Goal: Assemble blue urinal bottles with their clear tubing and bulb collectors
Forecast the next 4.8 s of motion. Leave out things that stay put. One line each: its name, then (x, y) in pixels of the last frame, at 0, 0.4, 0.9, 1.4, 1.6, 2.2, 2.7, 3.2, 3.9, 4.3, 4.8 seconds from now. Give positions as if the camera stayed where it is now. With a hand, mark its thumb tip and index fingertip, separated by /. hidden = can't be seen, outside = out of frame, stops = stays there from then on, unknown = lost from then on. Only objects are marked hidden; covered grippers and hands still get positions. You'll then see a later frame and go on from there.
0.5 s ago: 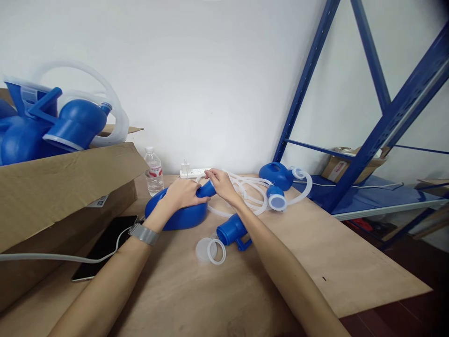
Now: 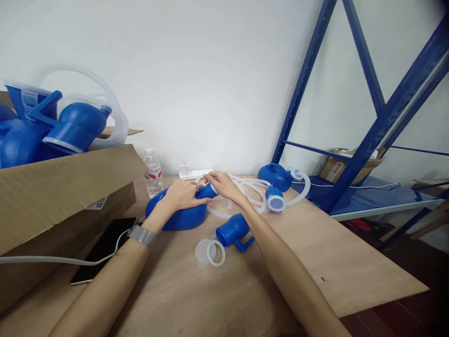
left hand: (209, 199)/(200, 189) (209, 196)/(211, 184) (212, 194)/(209, 187) (213, 194)/(210, 187) (213, 194)/(211, 188) (211, 193)/(212, 187) (210, 192)/(217, 184) (210, 189)/(218, 186) (213, 197)/(214, 185) (215, 196)/(215, 186) (214, 201)/(213, 178)
right hand: (205, 174)/(205, 184) (207, 176)/(207, 177) (205, 181)/(207, 181) (205, 181)/(206, 182) (206, 182)/(205, 182) (205, 180)/(205, 181) (205, 180)/(206, 182) (205, 180)/(207, 182) (205, 179)/(206, 182) (208, 182)/(207, 182) (214, 198)/(213, 199)

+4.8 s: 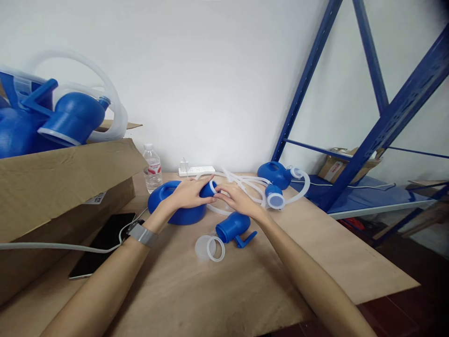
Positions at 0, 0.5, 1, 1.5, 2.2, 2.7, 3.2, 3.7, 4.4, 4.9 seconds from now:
left hand: (214, 198)/(214, 175) (214, 200)/(216, 178) (211, 196)/(216, 178) (212, 194)/(218, 180) (216, 197)/(216, 183) (213, 203)/(217, 182) (210, 205)/(216, 182) (210, 205)/(216, 186) (213, 201)/(211, 193) (215, 199)/(216, 185)
right hand: (215, 195)/(214, 196) (214, 196)/(215, 200) (214, 196)/(214, 199) (214, 196)/(214, 198) (216, 194)/(214, 199) (222, 190)/(216, 190) (219, 197)/(220, 188) (201, 197)/(204, 189) (207, 182)/(207, 183) (213, 182)/(212, 181)

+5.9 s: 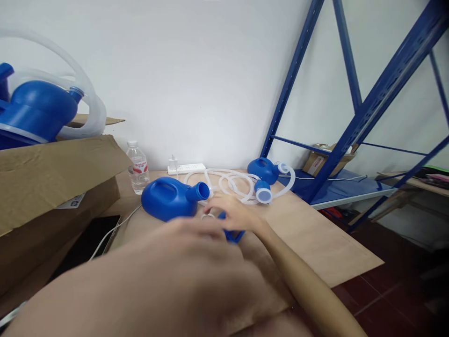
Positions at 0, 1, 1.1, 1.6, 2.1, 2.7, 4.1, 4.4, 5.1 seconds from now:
blue bulb collector with handle: (232, 230) (232, 230) (232, 230) (232, 230) (232, 230) (232, 230) (230, 203) (232, 202) (233, 209)
white plastic ring: (208, 218) (208, 218) (208, 218) (208, 218) (208, 218) (208, 218) (209, 221) (226, 204) (229, 198)
white plastic ring: hidden hidden (207, 193) (199, 191) (202, 190) hidden (200, 186) stops
left hand: (225, 308)/(238, 305) (217, 193)/(213, 187) (207, 192)/(207, 174) (198, 200)/(204, 176) (198, 201)/(197, 189) (200, 202)/(196, 190) (208, 226)/(212, 224) (232, 207)/(235, 200) (241, 211)/(233, 179)
right hand: (206, 223)/(203, 217) (200, 196)/(199, 185) (200, 196)/(199, 182) (204, 201)/(195, 184) (208, 171)/(205, 165) (190, 164)/(185, 166) (230, 198)/(224, 191) (233, 195)/(228, 186) (235, 197)/(226, 188)

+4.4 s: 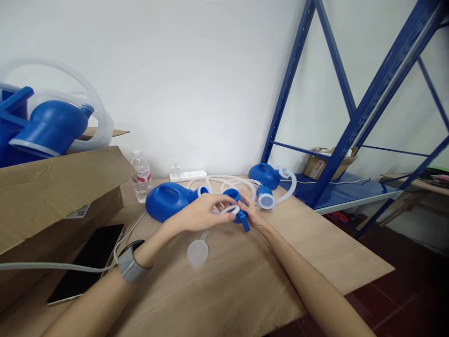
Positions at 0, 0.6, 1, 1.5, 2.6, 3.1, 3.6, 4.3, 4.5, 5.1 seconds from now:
blue bulb collector with handle: (235, 208) (236, 215) (235, 213) (239, 221) (232, 227) (245, 252) (228, 225) (219, 221) (216, 222) (213, 223)
white plastic ring: (229, 210) (232, 204) (227, 201) (225, 220) (223, 212) (241, 224) (224, 202) (210, 208) (205, 213) (201, 216)
translucent round lid: (198, 252) (198, 252) (198, 252) (200, 255) (222, 209) (241, 221) (224, 198) (209, 205) (204, 211) (199, 215)
left hand: (235, 213)/(238, 205) (244, 217)/(236, 185) (235, 217)/(230, 185) (196, 272)/(210, 247) (222, 223)/(240, 199) (262, 259)/(264, 220) (237, 211)/(239, 189) (223, 185)/(229, 194) (226, 198)/(225, 199) (220, 202)/(219, 206)
right hand: (236, 201)/(231, 191) (237, 203)/(228, 194) (234, 201)/(221, 198) (227, 228)/(226, 212) (232, 207)/(215, 205) unknown

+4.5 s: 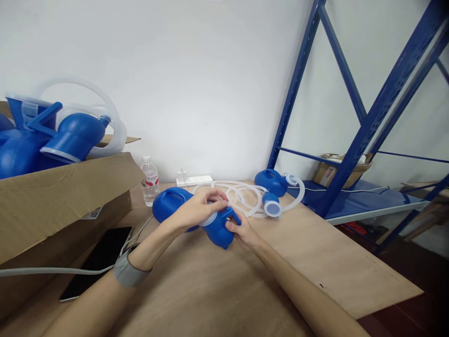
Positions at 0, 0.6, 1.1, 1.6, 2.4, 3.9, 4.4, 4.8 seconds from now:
blue bulb collector with handle: (220, 228) (218, 230) (218, 232) (219, 241) (225, 244) (201, 249) (219, 253) (222, 248)
white plastic ring: (209, 219) (206, 222) (209, 226) (206, 237) (210, 242) (188, 237) (200, 254) (203, 254)
translucent round lid: (208, 217) (204, 220) (207, 224) (203, 236) (207, 241) (183, 239) (196, 255) (201, 255)
left hand: (230, 204)/(229, 205) (224, 208)/(222, 212) (225, 211)/(226, 211) (225, 216)/(219, 225) (230, 218)/(221, 220) (194, 258)/(207, 225) (216, 265)/(211, 247) (223, 254)/(215, 243)
right hand: (225, 222)/(220, 207) (230, 208)/(220, 209) (227, 218)/(220, 210) (223, 224)/(218, 225) (226, 224)/(232, 234) unknown

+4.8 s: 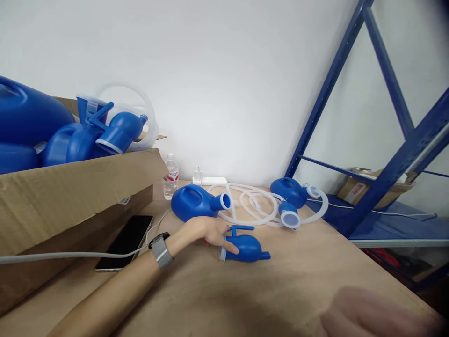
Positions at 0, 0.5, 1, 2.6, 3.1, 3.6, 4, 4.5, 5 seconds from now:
blue bulb collector with handle: (243, 248) (238, 233) stops
white plastic ring: (224, 251) (222, 235) stops
translucent round lid: (222, 252) (219, 234) stops
left hand: (239, 256)/(230, 244) (225, 201)/(221, 190) (224, 211)/(218, 197) (224, 207)/(218, 195) stops

